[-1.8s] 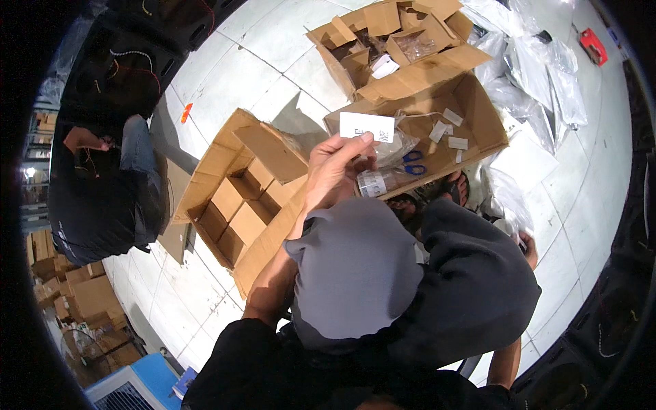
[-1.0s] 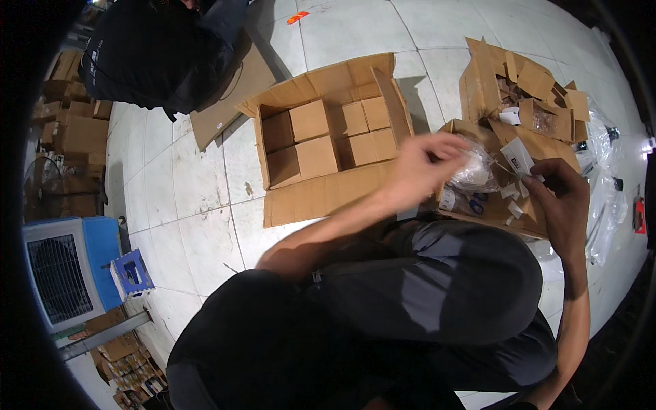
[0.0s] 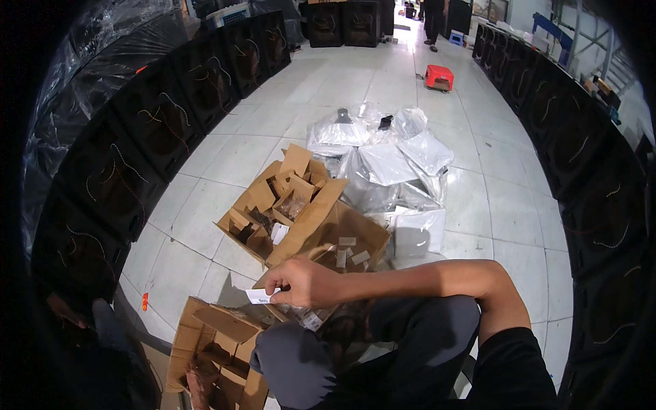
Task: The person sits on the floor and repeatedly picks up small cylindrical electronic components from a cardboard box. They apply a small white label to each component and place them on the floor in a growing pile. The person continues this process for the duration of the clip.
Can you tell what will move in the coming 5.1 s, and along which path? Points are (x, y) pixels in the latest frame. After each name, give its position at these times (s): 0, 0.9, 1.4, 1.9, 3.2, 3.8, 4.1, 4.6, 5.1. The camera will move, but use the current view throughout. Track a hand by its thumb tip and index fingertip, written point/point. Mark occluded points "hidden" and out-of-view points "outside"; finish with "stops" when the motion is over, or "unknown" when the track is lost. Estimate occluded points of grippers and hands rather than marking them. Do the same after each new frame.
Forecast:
white printed label: (259, 296) (268, 297) (263, 300) (265, 298) (265, 298) (267, 299) (271, 296) (275, 294) (280, 287)
left hand: (211, 368)/(201, 356) (183, 352)/(191, 351) (209, 363)/(198, 359) (217, 373)/(207, 368) (214, 367)/(202, 364) (217, 365)/(207, 367) (213, 366)/(205, 368) (218, 371)/(206, 366) (214, 368)/(200, 359)
right hand: (275, 301)/(274, 293) (282, 300)/(279, 292) (278, 301)/(278, 294) (280, 300)/(279, 293) (280, 299)/(278, 292) (283, 299)/(283, 292) (286, 298)/(286, 291) (290, 294)/(290, 287) (295, 287)/(296, 282)

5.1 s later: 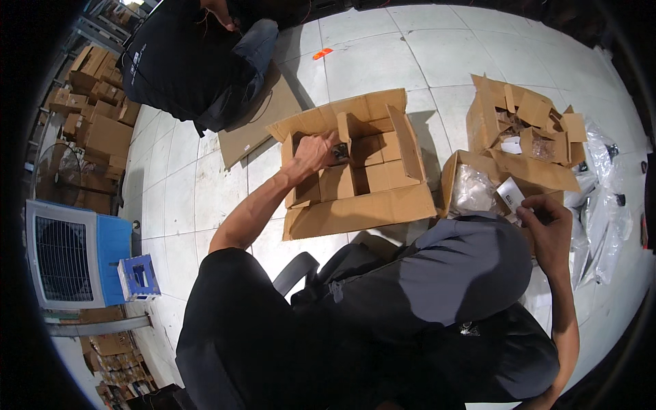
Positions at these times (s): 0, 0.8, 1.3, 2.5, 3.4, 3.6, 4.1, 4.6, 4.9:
left hand: (331, 156)/(329, 138) (324, 151)/(331, 128) (338, 108)/(339, 99) (327, 153)/(326, 148) (333, 159)/(334, 142) (324, 147)/(323, 145) (328, 160)/(320, 131) (328, 153)/(321, 147) (337, 153)/(329, 146)
right hand: (521, 213)/(523, 210) (520, 210)/(521, 208) (514, 215)/(516, 211) (503, 213)/(505, 206) (519, 217)/(520, 213) stops

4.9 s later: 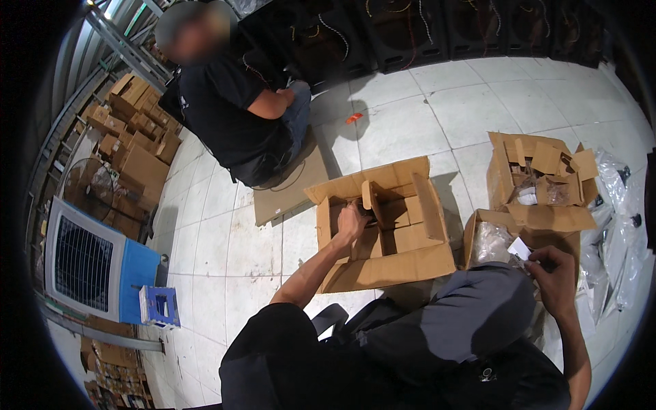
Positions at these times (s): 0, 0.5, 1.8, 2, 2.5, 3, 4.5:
black cylindrical speaker driver: (366, 213) hidden (505, 248) (505, 250) (516, 264) (520, 266) (527, 270)
folded cardboard insert: (366, 199) (359, 201) (370, 210) (370, 210) (373, 200) (540, 166) (524, 156)
left hand: (368, 216)/(361, 210) (367, 211)/(360, 201) (498, 261)/(501, 237) (498, 261)/(498, 235) (373, 208)/(363, 208) (528, 178)/(522, 165) (525, 166)/(526, 153)
right hand: (531, 267)/(533, 264) (520, 259)/(522, 254) (517, 257)/(522, 259) (518, 253)/(522, 261) (518, 264)/(526, 276) (518, 267)/(526, 281) (521, 274)/(530, 286)

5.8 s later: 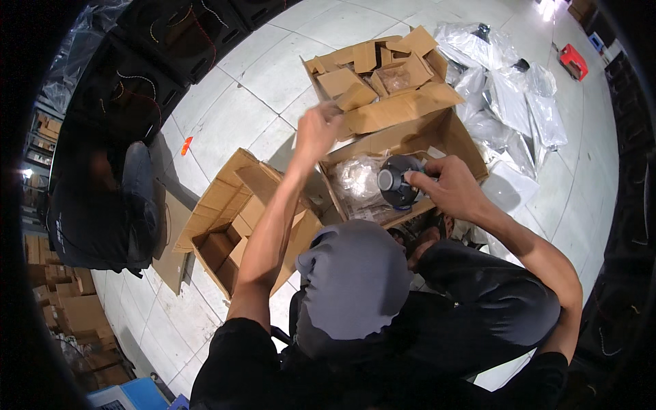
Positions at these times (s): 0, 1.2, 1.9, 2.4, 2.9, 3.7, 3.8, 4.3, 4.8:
white printed label: hidden (397, 169) (402, 160) (403, 153) (405, 154) (400, 157) stops
black cylindrical speaker driver: (401, 180) (380, 203) (383, 200) (382, 199) (384, 201) (381, 204) (381, 205) (381, 201) (382, 200)
left hand: (345, 117)/(339, 110) (372, 150)/(400, 162) (375, 152)/(396, 164) (376, 155)/(397, 161) (383, 158)/(400, 167) (376, 157)/(395, 165) stops
right hand: (410, 179)/(426, 187) (415, 174)/(407, 158) (406, 174)/(403, 153) (418, 158)/(418, 140) (430, 153)/(422, 136) (420, 162)/(419, 145) (420, 161)/(419, 146) (423, 158)/(421, 147) (428, 163)/(416, 152)

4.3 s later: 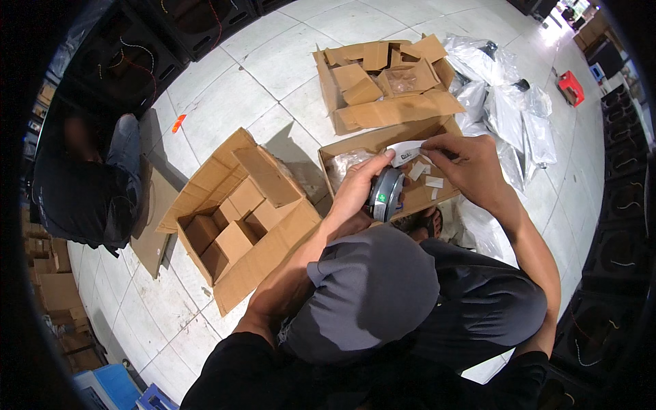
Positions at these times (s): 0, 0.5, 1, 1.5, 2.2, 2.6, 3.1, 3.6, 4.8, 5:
white printed label: (407, 153) (408, 152) (406, 149) (382, 166) (369, 181) (370, 180) (377, 180) hidden hidden hidden
white label backing paper: hidden hidden (396, 149) (351, 126) (358, 130) (365, 132) (368, 137) (388, 138) (316, 148) (312, 151)
black cylindrical speaker driver: (385, 194) (386, 193) (382, 190) (363, 178) (367, 179) (374, 180) (369, 180) (379, 191) (532, 250) (516, 295)
left hand: (388, 150)/(403, 163) (386, 150)/(404, 162) (378, 151)/(390, 161) (345, 142)/(360, 140) (348, 142)/(383, 129) (354, 145)/(381, 141) (354, 145)/(376, 144) (371, 148)/(377, 153) (312, 157)/(310, 151) (306, 162)/(306, 156)
right hand: (432, 156)/(430, 146) (435, 161)/(426, 150) (434, 159)/(430, 145) (405, 177)/(405, 181) (383, 183)/(404, 157) (376, 178)/(406, 129) (431, 142)/(433, 127) (387, 209)/(386, 162) (523, 257)/(540, 244) (514, 295)/(518, 291)

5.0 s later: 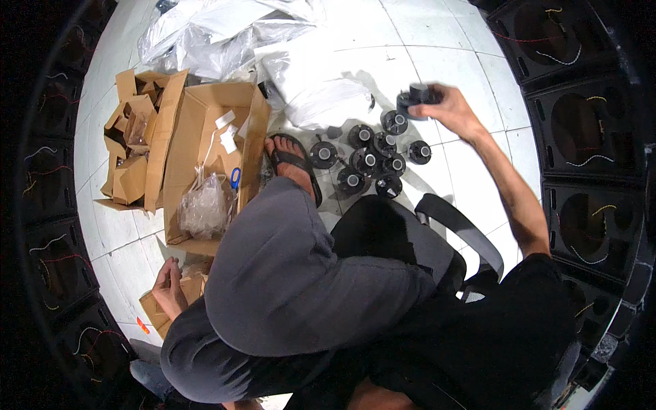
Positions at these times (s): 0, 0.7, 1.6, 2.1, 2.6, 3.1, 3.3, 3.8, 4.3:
black cylindrical speaker driver: (418, 101) (422, 178) hidden hidden hidden hidden hidden hidden hidden
folded cardboard insert: (228, 341) (228, 341) (228, 341) (231, 333) (217, 333) (223, 336) (225, 333) (221, 340) (222, 337)
right hand: (412, 107)/(418, 94) (417, 184)/(426, 175) (393, 65)/(398, 60) (153, 125)/(136, 119) (199, 197)/(183, 185) (200, 203)/(189, 195) (197, 205)/(190, 196) stops

